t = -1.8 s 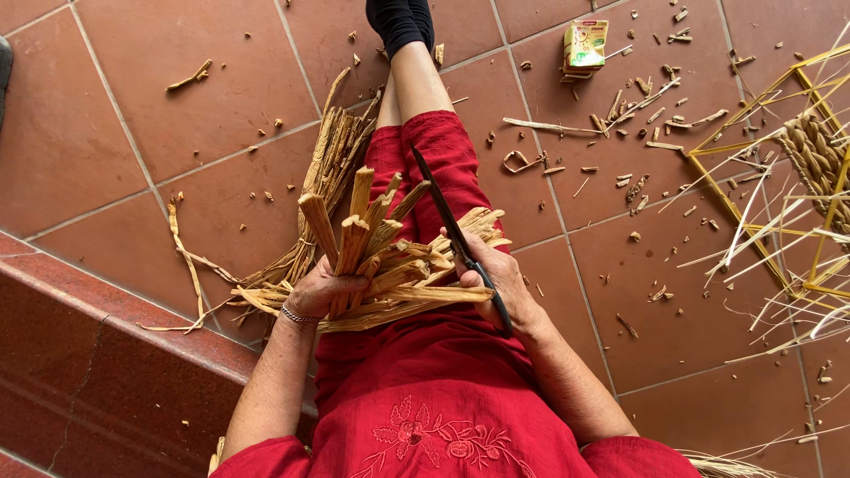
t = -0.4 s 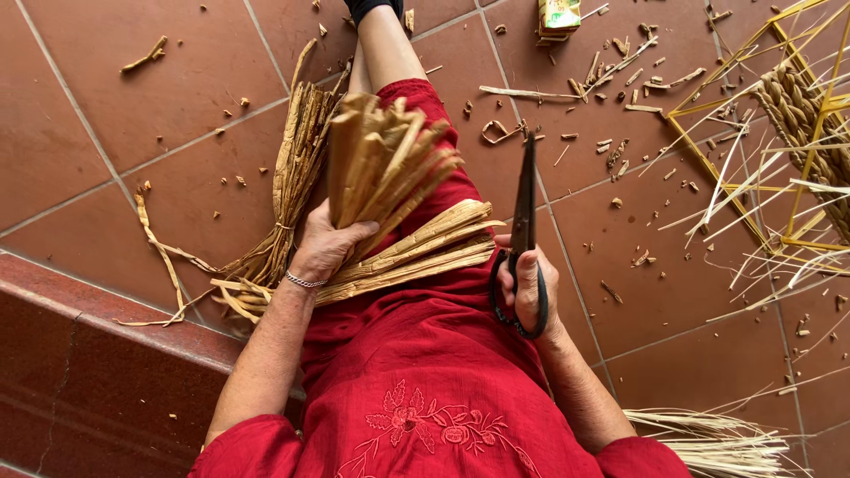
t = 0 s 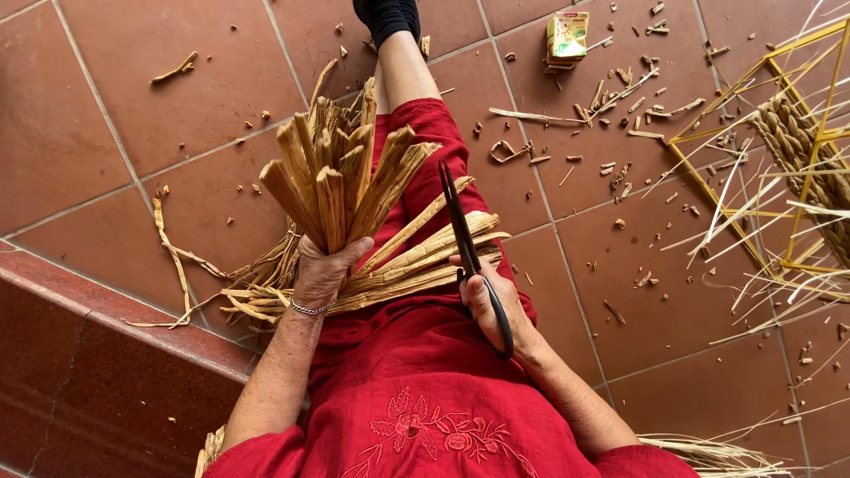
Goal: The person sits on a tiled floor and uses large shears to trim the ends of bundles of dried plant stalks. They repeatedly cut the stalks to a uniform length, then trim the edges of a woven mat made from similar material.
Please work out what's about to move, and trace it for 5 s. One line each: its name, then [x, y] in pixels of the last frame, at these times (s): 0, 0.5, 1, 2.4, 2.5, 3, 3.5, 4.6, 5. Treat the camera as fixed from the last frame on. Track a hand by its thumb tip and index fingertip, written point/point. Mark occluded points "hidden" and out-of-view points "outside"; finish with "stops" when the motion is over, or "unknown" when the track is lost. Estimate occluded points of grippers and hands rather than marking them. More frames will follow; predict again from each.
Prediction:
large black shears: [471, 263] [473, 248] [471, 250] [466, 254] [465, 252] [476, 239] [519, 248] [532, 274] [527, 272]
large bundle of pale dried stalks: [356, 246] [361, 246] [361, 244] [366, 244] [365, 244] [361, 243] [381, 243] [381, 232] [370, 234]
left hand: [368, 243]/[360, 220] [374, 255]/[366, 233] [376, 251]/[368, 230] [382, 254]/[372, 237] [382, 256]/[372, 237] [378, 253]/[368, 232] [402, 245]/[392, 223] [406, 223]/[363, 164] [442, 245]/[439, 233]
right hand: [475, 279]/[456, 256] [475, 265]/[460, 241] [476, 269]/[457, 239] [465, 272]/[457, 240] [464, 270]/[456, 240] [478, 257]/[460, 243] [532, 256]/[494, 249] [543, 281]/[511, 276] [535, 281]/[505, 274]

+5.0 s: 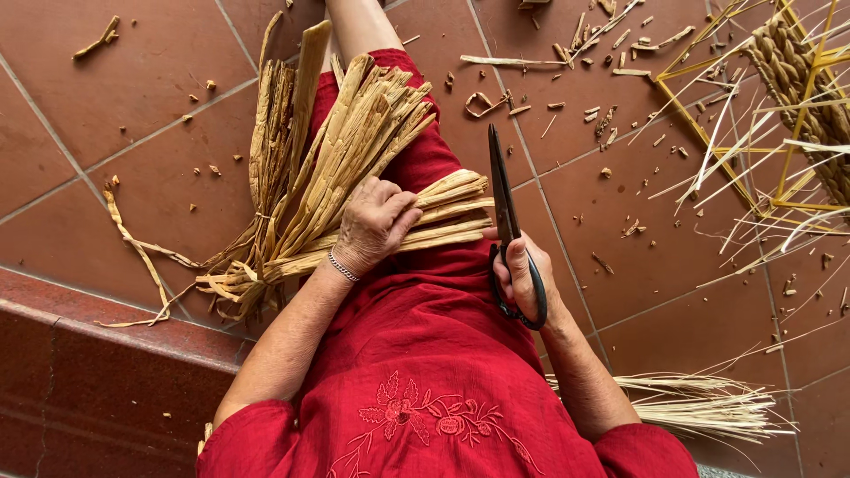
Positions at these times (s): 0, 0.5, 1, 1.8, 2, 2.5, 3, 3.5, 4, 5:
large black shears: [510, 232] [479, 226] [471, 222] [459, 232] [455, 232] [453, 228] [458, 228] [459, 226] [556, 197] [490, 222]
left hand: [418, 210]/[413, 198] [386, 186]/[393, 190] [408, 187]/[403, 178] [419, 165]/[422, 166] [420, 172]/[423, 171] [414, 171]/[421, 176] [426, 179]/[430, 182] [429, 180]/[432, 184] [429, 171]/[417, 152] [429, 170]/[438, 160]
right hand: [519, 242]/[488, 236] [480, 246]/[467, 219] [468, 237]/[457, 219] [460, 261]/[458, 216] [456, 261]/[454, 219] [451, 253]/[444, 233] [462, 255]/[447, 226] [465, 255]/[449, 220] [584, 213]/[526, 197] [491, 248]/[491, 201]

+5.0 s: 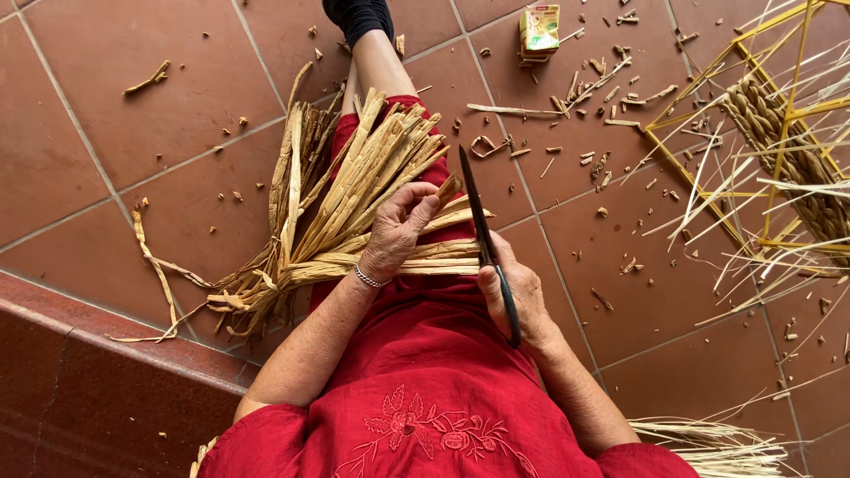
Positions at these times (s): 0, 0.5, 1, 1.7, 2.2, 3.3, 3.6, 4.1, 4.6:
large black shears: [486, 247] [498, 205] [506, 199] [464, 242] [464, 249] [559, 248] [545, 248] [550, 256] [548, 257]
large bundle of pale dried stalks: [339, 226] [341, 226] [340, 225] [331, 224] [333, 227] [362, 224] stops
left hand: [433, 200]/[441, 192] [442, 217]/[443, 219] [454, 229]/[455, 223] [422, 191]/[427, 191] [430, 200]/[437, 204] [461, 240]/[459, 239] [451, 228]/[451, 228] [442, 289]/[454, 254] [432, 251]/[433, 232]
right hand: [486, 269]/[488, 229] [456, 232]/[481, 193] [467, 225]/[486, 190] [446, 280]/[470, 223] [450, 273]/[471, 236] [564, 257]/[538, 240] [530, 257]/[527, 239] [532, 264]/[532, 247] [530, 265]/[530, 249]

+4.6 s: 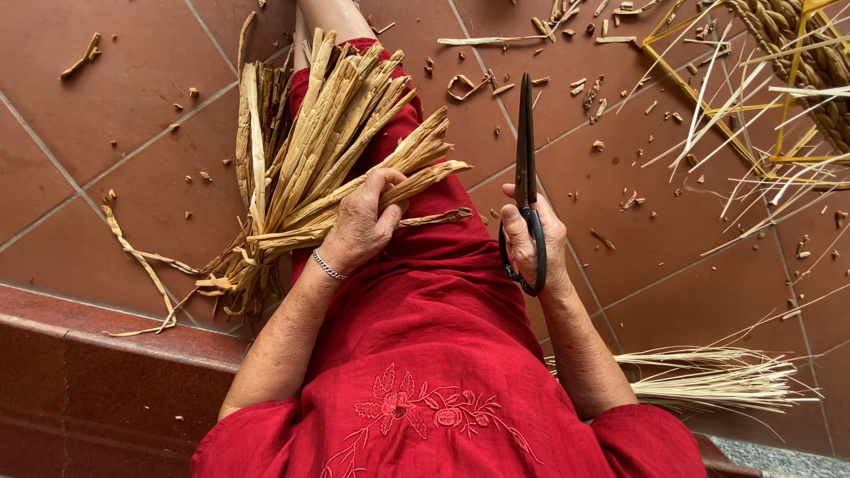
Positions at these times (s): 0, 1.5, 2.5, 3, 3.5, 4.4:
large black shears: [526, 197] [526, 183] [511, 152] [513, 139] [501, 139] [442, 128]
large bundle of pale dried stalks: [323, 186] [310, 180] [320, 185] [318, 178] [308, 164] [295, 134]
left hand: [402, 205]/[400, 184] [394, 179]/[384, 159] [394, 205]/[371, 188] [395, 202]/[377, 173] [428, 187]/[426, 176] [240, 47]/[250, 47]
right hand: [506, 207]/[507, 189] [531, 195]/[504, 182] [470, 181]/[486, 146] [473, 163]/[491, 130] [472, 158]/[475, 134] [425, 148]/[425, 132]

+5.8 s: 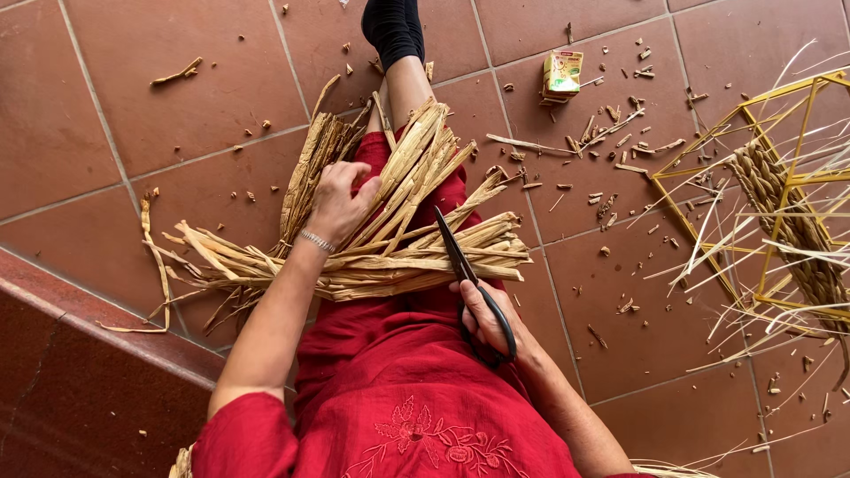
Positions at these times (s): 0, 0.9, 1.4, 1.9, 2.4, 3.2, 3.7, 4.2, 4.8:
large black shears: [469, 281] [468, 278] [467, 280] [469, 281] [473, 279] [492, 256] [437, 201] [390, 170] [389, 173]
large bundle of pale dried stalks: [372, 252] [377, 244] [377, 250] [379, 250] [387, 255] [363, 241] [48, 291] outside outside
left hand: [383, 179]/[372, 174] [407, 156]/[405, 149] [424, 201]/[406, 161] [413, 200]/[413, 171] [440, 247]/[425, 182] [328, 272]/[339, 236] outside/[4, 313] outside outside
right hand: [468, 282]/[453, 290] [467, 283]/[454, 289] [466, 285]/[452, 291] [465, 286]/[453, 291] [473, 284]/[458, 289] [499, 254]/[473, 259] [446, 191]/[418, 197] [391, 151]/[375, 169] [390, 156]/[375, 171]

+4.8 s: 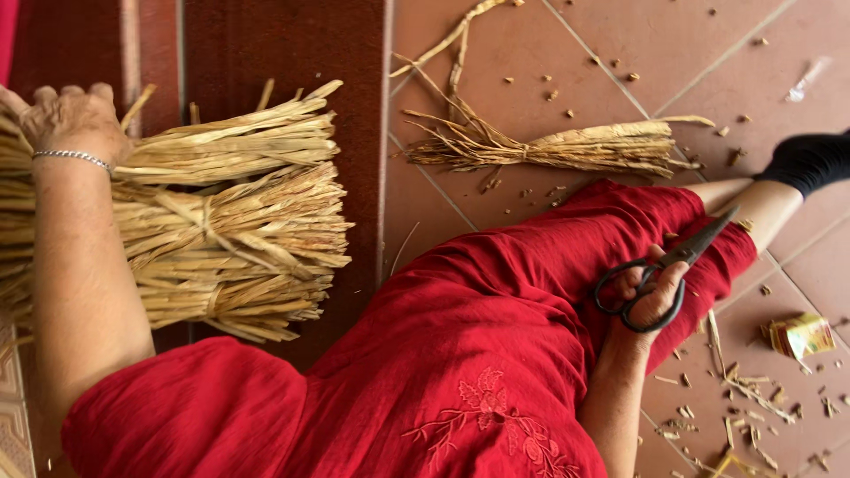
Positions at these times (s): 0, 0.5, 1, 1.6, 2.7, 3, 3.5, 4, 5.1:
large black shears: [664, 266] [668, 269] [706, 272] [670, 310] [629, 450] [633, 454] [634, 431] [647, 409] [663, 389]
large bundle of pale dried stalks: [153, 153] [272, 146] stops
small bundle of brown dried stalks: [558, 147] [546, 150] [551, 151] [557, 144] [559, 263] [539, 260] [545, 261] [541, 261] [532, 261]
left hand: [132, 135]/[112, 96] [530, 151]/[539, 125] [569, 153]/[580, 121] [619, 148]/[603, 155] [597, 304]/[614, 276] [592, 299]/[594, 282] [605, 305]/[617, 297] [598, 303]/[606, 300] [604, 311]/[604, 315]
right hand: [690, 266]/[653, 247] [681, 273]/[654, 249] [721, 285]/[685, 255] [680, 320]/[657, 287] [632, 462]/[617, 422] [634, 462]/[619, 425] [634, 443]/[621, 409] [654, 428]/[641, 388] [638, 383]/[685, 381]

